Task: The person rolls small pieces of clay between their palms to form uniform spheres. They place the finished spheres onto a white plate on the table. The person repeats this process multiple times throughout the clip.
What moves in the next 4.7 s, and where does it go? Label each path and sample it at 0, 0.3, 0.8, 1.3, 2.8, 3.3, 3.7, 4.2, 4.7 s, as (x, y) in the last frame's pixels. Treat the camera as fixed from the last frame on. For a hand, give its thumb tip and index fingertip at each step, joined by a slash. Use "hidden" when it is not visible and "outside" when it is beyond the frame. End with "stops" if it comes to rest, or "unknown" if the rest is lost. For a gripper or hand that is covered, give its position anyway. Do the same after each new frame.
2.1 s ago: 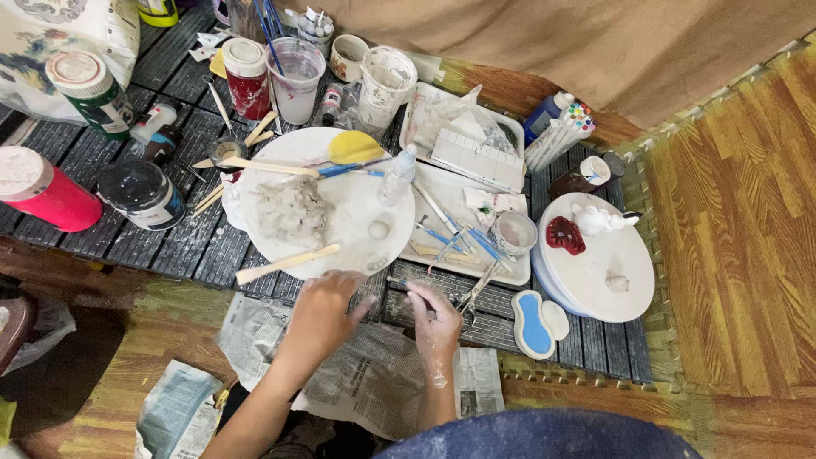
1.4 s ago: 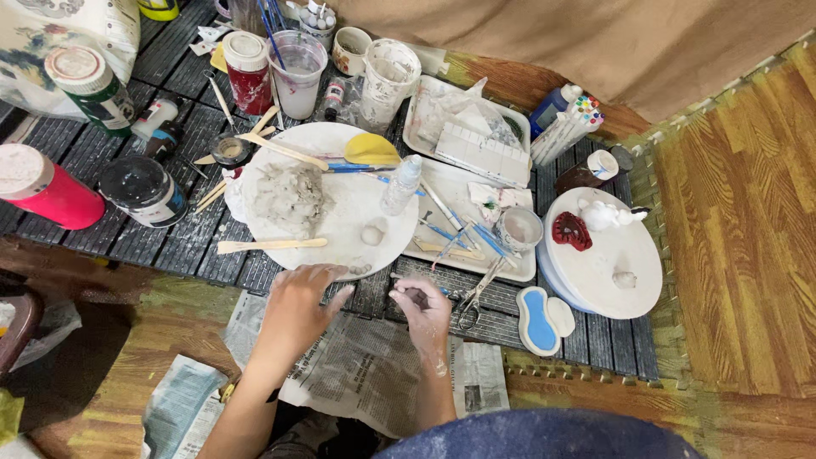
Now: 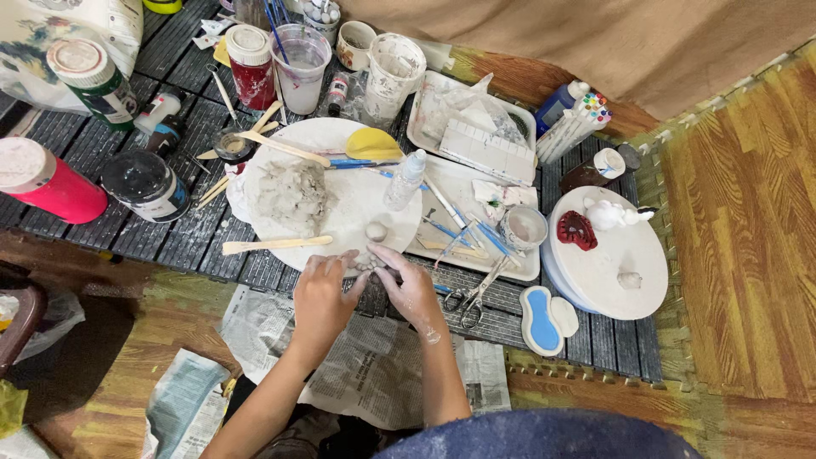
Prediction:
right hand: (374, 271)/(372, 242) (376, 272)/(378, 246) (374, 268)/(380, 244) (375, 268)/(382, 249) (380, 270)/(383, 255) (384, 264)/(388, 251) (382, 265)/(387, 251) (379, 265)/(386, 251) (376, 264)/(375, 250)

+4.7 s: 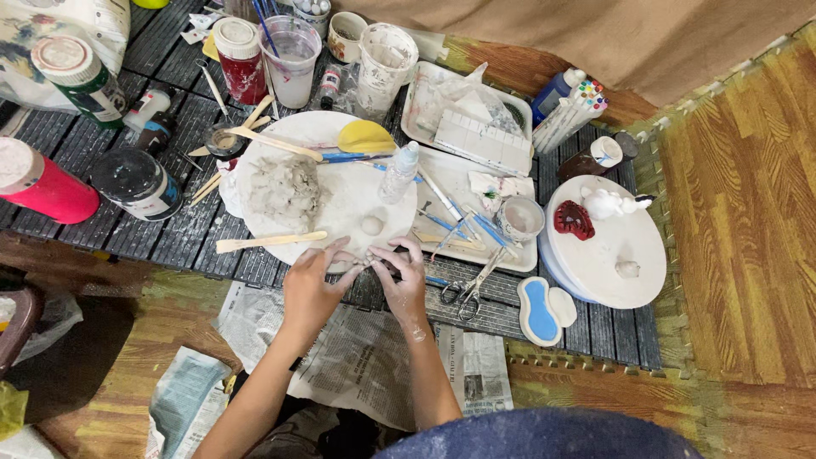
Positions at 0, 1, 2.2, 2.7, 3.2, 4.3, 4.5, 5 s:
small grey clay ball: hidden hidden hidden (360, 240) (364, 269) (372, 273) (361, 263) (320, 276)
left hand: (359, 269)/(347, 238) (356, 277)/(344, 245) (303, 185)/(288, 167) (330, 239)/(331, 224) (323, 240)/(363, 242) (368, 283)/(370, 269) (355, 273)/(352, 258) (321, 279)/(309, 270)
right hand: (373, 263)/(373, 249) (391, 242)/(396, 226) (309, 170)/(309, 156) (369, 237)/(367, 231) (374, 272)/(367, 260) (376, 278)/(381, 275) (386, 266)/(393, 268) (312, 179)/(323, 175)

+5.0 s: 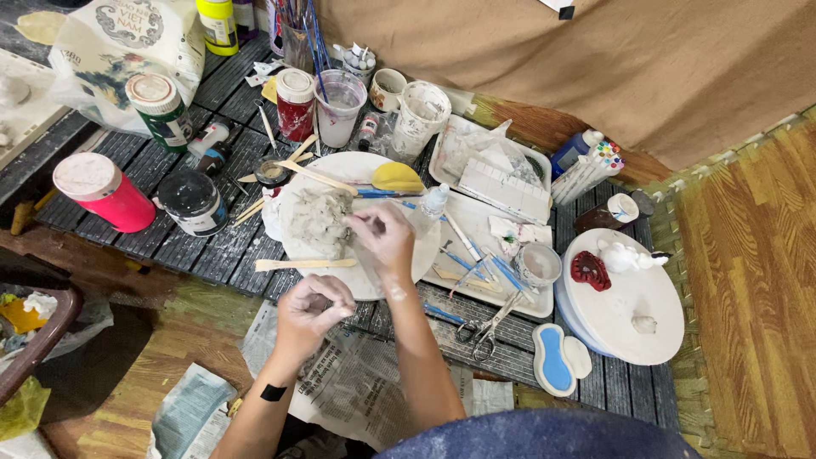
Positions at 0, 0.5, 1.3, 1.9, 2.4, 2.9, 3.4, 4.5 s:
small grey clay ball: (347, 307) (346, 303) (346, 295) hidden hidden (367, 335) (360, 341) (405, 341)
left hand: (348, 310)/(337, 300) (330, 284)/(335, 257) (312, 262)/(312, 226) (328, 282)/(349, 246) (286, 401)/(317, 309) (339, 276)/(396, 275) (328, 284)/(386, 275) (361, 319)/(384, 313)
right hand: (348, 219)/(358, 216) (338, 223)/(341, 191) (356, 296)/(358, 289) (289, 376)/(297, 313) (294, 403)/(315, 305) (382, 332)/(405, 306) (360, 345)/(366, 330) (410, 344)/(414, 338)

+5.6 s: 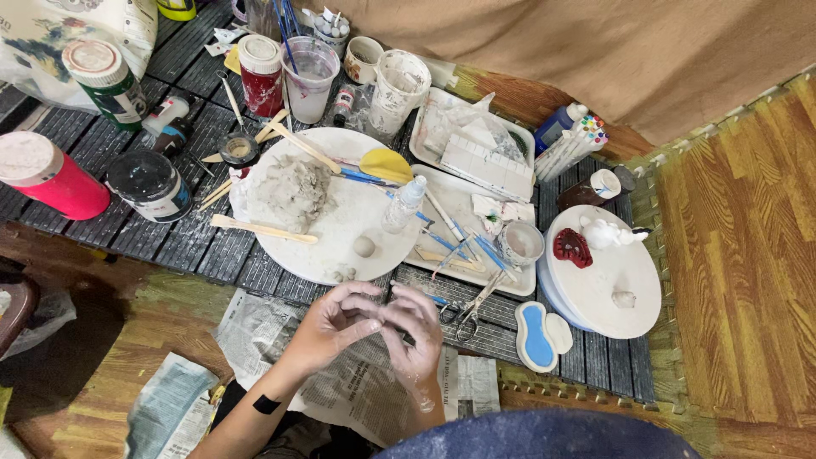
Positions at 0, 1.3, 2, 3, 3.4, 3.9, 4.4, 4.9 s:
small grey clay ball: (380, 314) (326, 269) (329, 264) (334, 268) hidden hidden hidden hidden
left hand: (374, 325)/(378, 294) (323, 276)/(330, 261) (329, 274)/(335, 263) (337, 284)/(338, 251) (351, 295)/(346, 257) (353, 293)/(347, 251) (349, 287)/(345, 261) (345, 288)/(339, 263)
right hand: (380, 321)/(387, 306) (369, 299)/(378, 275) (371, 298)/(379, 276) (375, 296)/(382, 274) (374, 297)/(380, 274) (372, 298)/(377, 274) stops

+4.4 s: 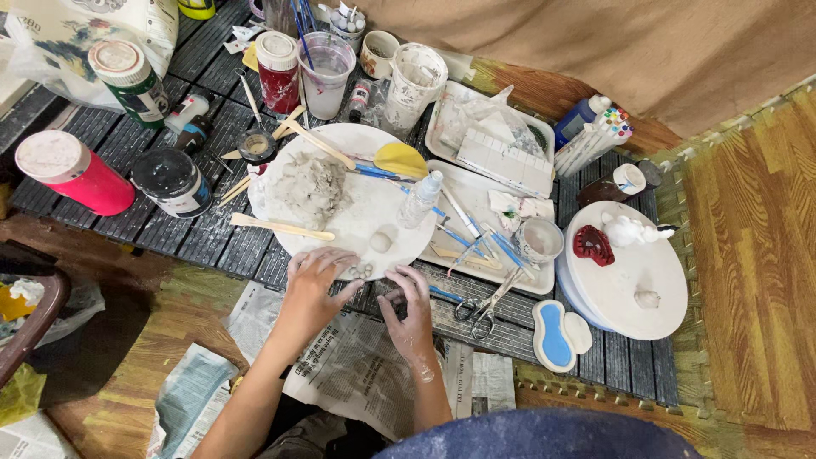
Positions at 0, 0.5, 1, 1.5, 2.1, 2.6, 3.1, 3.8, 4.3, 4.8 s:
left hand: (360, 285)/(356, 259) (356, 286)/(350, 262) (353, 288)/(346, 249) (353, 286)/(349, 262) (342, 282)/(345, 264) stops
right hand: (380, 298)/(388, 271) (378, 299)/(387, 272) (379, 299)/(389, 272) (372, 301)/(384, 271) (362, 300)/(373, 269) (370, 290)/(377, 264) (367, 287)/(373, 266) (365, 287)/(373, 265) stops

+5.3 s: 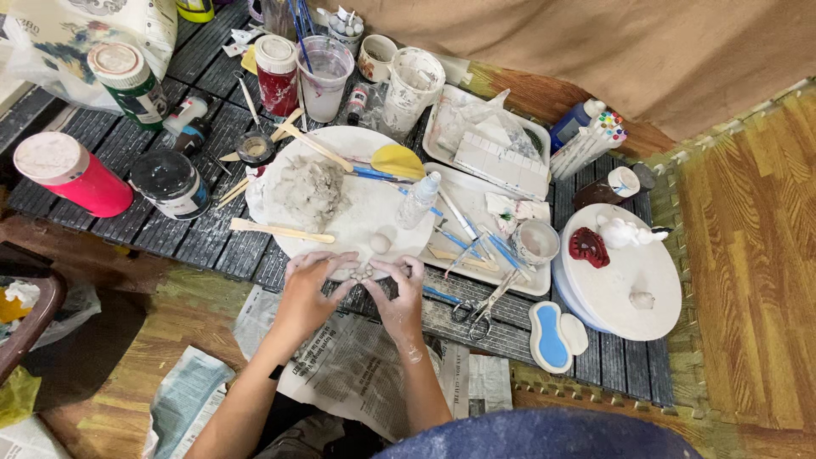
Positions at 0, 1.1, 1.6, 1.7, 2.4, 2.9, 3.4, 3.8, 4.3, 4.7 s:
small piece of grey clay: hidden hidden hidden hidden (271, 170) (363, 248) (385, 273) (397, 274) (411, 286) (411, 281)
left hand: (354, 285)/(354, 256) (324, 215)/(311, 197) (329, 193)/(318, 173) (328, 196)/(320, 176) (271, 167)/(276, 160) (355, 253)/(353, 247) (377, 276)/(385, 266) (383, 276)/(390, 267) (319, 196)/(304, 188) (311, 211)/(314, 198)
right hand: (365, 284)/(376, 263) (367, 225)/(370, 206) (341, 188)/(340, 177) (340, 187)/(339, 178) (339, 189)/(340, 178) (364, 261)/(363, 236) (388, 280)/(392, 264) (410, 270)/(408, 262) (411, 286)/(421, 278) (420, 285)/(417, 276)

